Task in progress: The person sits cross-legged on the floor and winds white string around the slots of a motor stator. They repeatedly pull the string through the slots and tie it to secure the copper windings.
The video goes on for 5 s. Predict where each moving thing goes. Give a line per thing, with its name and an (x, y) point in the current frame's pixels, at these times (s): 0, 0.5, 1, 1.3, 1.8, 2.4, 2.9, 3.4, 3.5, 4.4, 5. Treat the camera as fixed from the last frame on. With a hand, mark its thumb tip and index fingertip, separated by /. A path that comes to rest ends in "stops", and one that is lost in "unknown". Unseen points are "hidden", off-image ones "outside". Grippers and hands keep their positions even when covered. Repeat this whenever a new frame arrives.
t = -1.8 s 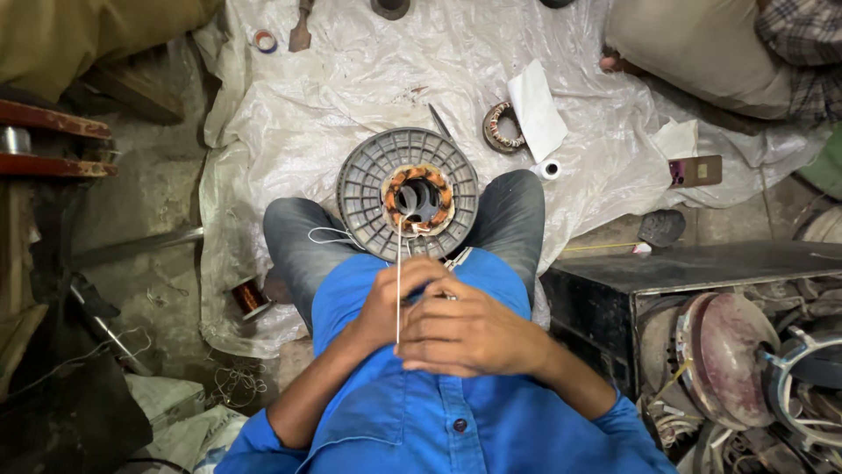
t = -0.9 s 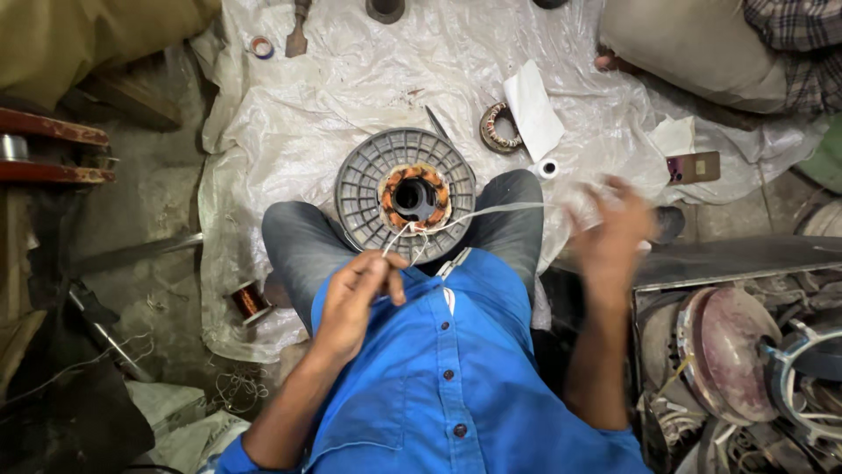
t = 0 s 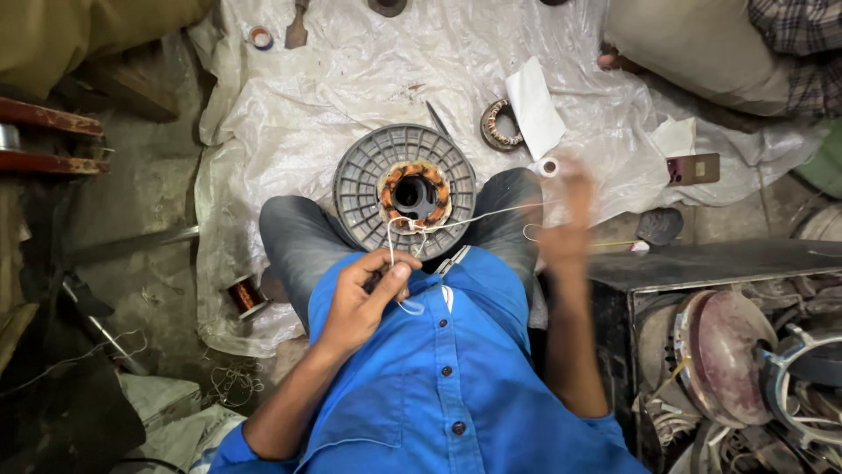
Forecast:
white string: (460, 221) (491, 212) (457, 221) (472, 218) (414, 228) (436, 218) stops
left hand: (403, 269)/(418, 266) (399, 270)/(413, 271) (393, 280)/(406, 279) (376, 280)/(398, 264) (403, 252)/(423, 239) (407, 235)/(411, 215) (412, 233)/(408, 216) (411, 231)/(407, 217) (410, 237)/(408, 218) (411, 234)/(412, 222) (408, 231)/(415, 219)
right hand: (521, 197)/(536, 166) (648, 178)/(660, 182) (512, 219)/(518, 217) (608, 197)/(617, 202) (414, 263)/(411, 243) (431, 245)/(439, 239) (426, 246)/(433, 239) (429, 256)/(429, 250) (427, 259)/(430, 253) (425, 246)/(431, 241) (426, 256)/(429, 247)

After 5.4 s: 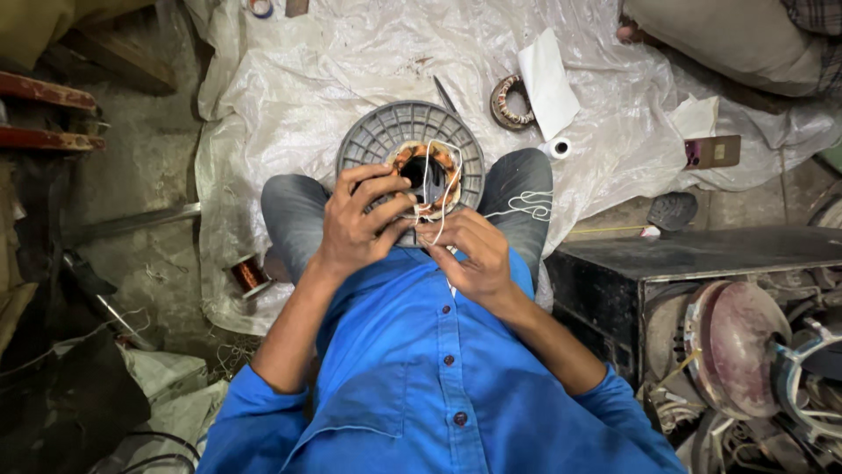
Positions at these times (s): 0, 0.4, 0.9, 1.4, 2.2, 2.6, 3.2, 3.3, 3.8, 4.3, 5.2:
white string: (442, 211) (421, 197) (427, 188) (421, 187) (427, 197) (425, 205) (426, 237) (425, 222) (422, 264) (413, 248) (415, 254)
left hand: (412, 218)/(410, 199) (413, 222)/(404, 201) (418, 220)/(405, 206) (417, 221)/(408, 209) (420, 220)/(415, 199) (421, 218)/(414, 197) (419, 213)/(412, 191) (419, 214)/(412, 192) (419, 212)/(414, 192) (417, 213)/(413, 200) (418, 225)/(423, 211)
right hand: (427, 246)/(430, 238) (420, 211)/(416, 209) (423, 201)/(427, 194) (421, 199)/(422, 192) (429, 235)/(433, 224) (429, 233)/(445, 223) (460, 226)/(474, 212) (428, 241)/(446, 223) (431, 323)/(432, 310) (408, 305)/(411, 303) (411, 322)/(417, 318)

